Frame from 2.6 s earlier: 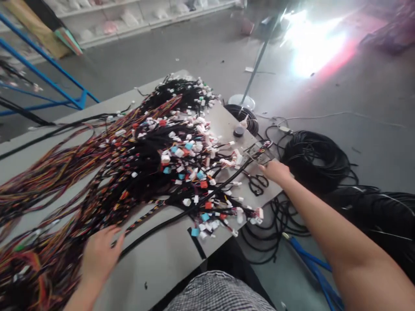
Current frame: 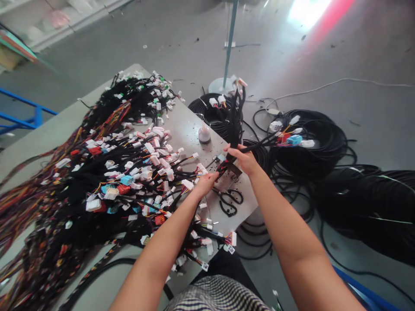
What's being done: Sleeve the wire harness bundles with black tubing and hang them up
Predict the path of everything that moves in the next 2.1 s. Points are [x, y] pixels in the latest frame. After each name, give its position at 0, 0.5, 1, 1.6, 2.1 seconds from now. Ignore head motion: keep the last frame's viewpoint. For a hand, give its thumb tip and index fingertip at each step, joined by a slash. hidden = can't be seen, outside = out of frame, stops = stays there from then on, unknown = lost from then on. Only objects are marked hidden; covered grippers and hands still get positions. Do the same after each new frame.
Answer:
wire harness with black sleeve: [227, 162] [224, 165] [220, 169] [213, 173] [213, 170]
right hand: [227, 150]/[226, 152] [222, 161]/[223, 157] [227, 201]/[230, 195] [231, 196]/[229, 209] [216, 184]/[224, 197]

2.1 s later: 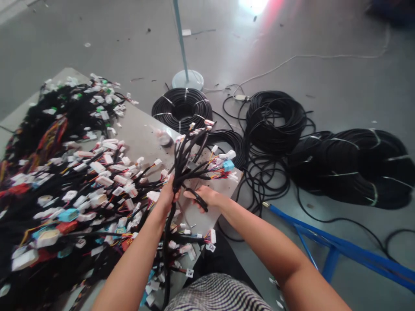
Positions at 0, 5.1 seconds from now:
black scissors: [196, 198] [205, 205]
left hand: [173, 173]/[178, 191] [184, 179]/[185, 184]

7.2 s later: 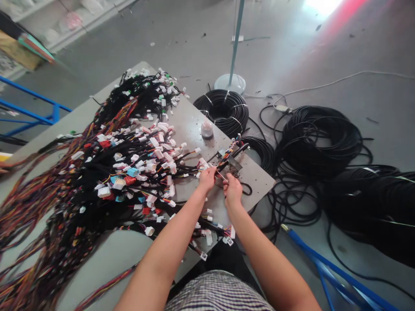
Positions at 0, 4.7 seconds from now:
metal fixture lever: [222, 176] [214, 201]
left hand: [217, 163]/[219, 175] [223, 155]/[224, 168]
right hand: [227, 171]/[227, 177] [225, 205]/[230, 216]

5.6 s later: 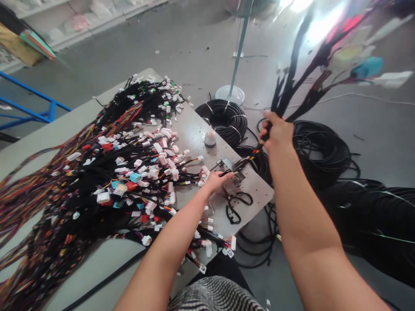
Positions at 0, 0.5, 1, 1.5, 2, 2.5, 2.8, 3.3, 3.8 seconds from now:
wire harness with black sleeve: [263, 143] [241, 150] [235, 159] [229, 164] [226, 168] [223, 171] [221, 172] [215, 174] [214, 169]
left hand: [233, 174]/[224, 182] [227, 171]/[221, 183] [226, 171]/[223, 184] [220, 169]/[219, 184] [222, 170]/[219, 185] unknown
right hand: [261, 116]/[264, 123] [240, 123]/[239, 133] unknown

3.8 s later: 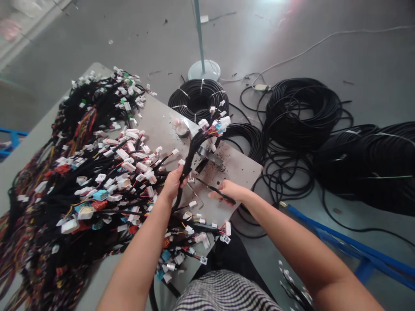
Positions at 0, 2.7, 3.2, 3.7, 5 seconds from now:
multicolored wire harness: hidden outside [58, 309] outside outside
black scissors: [217, 192] [223, 198] stops
left hand: [185, 164]/[189, 177] outside outside outside outside

